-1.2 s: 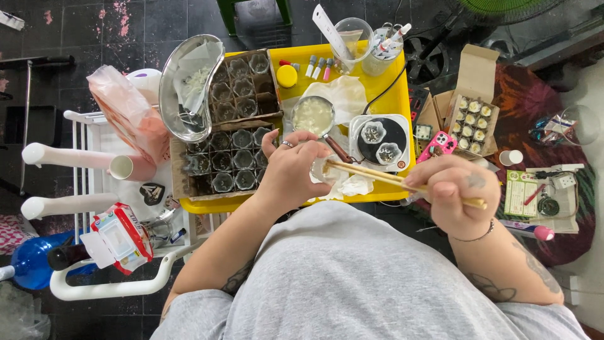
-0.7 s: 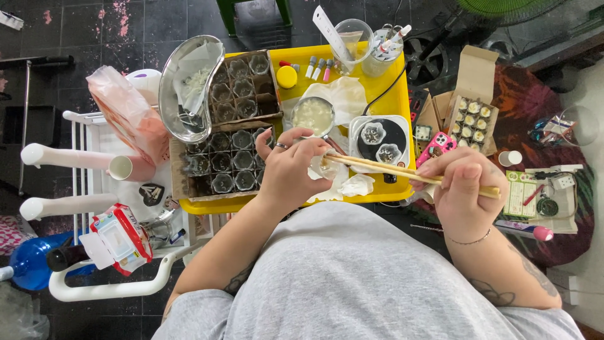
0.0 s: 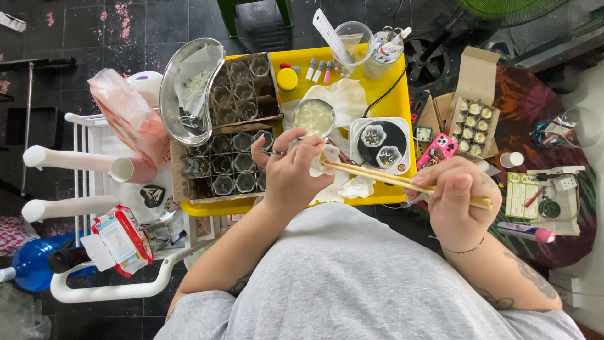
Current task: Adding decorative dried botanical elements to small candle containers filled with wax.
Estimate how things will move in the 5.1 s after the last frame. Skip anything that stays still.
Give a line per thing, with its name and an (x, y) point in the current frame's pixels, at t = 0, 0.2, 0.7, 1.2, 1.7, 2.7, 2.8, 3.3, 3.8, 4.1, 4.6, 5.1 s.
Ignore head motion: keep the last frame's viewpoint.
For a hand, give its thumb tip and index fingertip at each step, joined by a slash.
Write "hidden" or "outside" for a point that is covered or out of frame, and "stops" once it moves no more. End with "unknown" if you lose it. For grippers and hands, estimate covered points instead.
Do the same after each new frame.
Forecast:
wooden chopsticks: (406, 182) (406, 181) (402, 178) (419, 166) (410, 163) (409, 160) (409, 160) (404, 161) (401, 167) (398, 177) (398, 180) (410, 169)
small faceted glass candle cup: (325, 161) (325, 160) (324, 156) (327, 173) (324, 184) (325, 183) (325, 181) (324, 177) stops
left hand: (330, 169)/(319, 151) (329, 167)/(320, 151) (331, 164)/(318, 150) (331, 189)/(325, 160) (325, 205)/(329, 180) (325, 204)/(326, 176) (324, 203)/(325, 174) (326, 199)/(325, 171) stops
right hand: (468, 177)/(440, 191) (468, 174)/(440, 191) (465, 169)/(437, 186) (479, 143)/(460, 167) (452, 134)/(441, 163) (458, 123)/(438, 154) (460, 123)/(441, 157) (450, 129)/(430, 154) (440, 143)/(417, 164) (438, 159)/(431, 178) (430, 169)/(422, 182) (451, 158)/(436, 168)

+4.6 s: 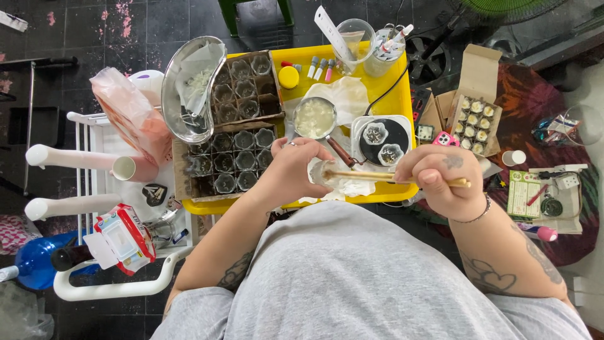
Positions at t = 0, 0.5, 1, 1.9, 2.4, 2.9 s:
wooden chopsticks: (397, 178) (409, 167) (414, 159) (408, 180) (405, 151) (400, 146)
small faceted glass candle cup: (324, 173) (324, 173) (324, 171) (332, 168) (341, 193) (336, 184)
left hand: (329, 194)/(327, 163) (326, 195)/(326, 165) (327, 194)/(326, 164) (335, 187)/(333, 159) (334, 210)/(346, 186) (330, 204)/(342, 180)
right hand: (429, 166)/(421, 180) (450, 155)/(436, 166) (459, 136)/(443, 169) (429, 174)/(427, 186) (419, 127)/(424, 148) (407, 120)/(409, 141)

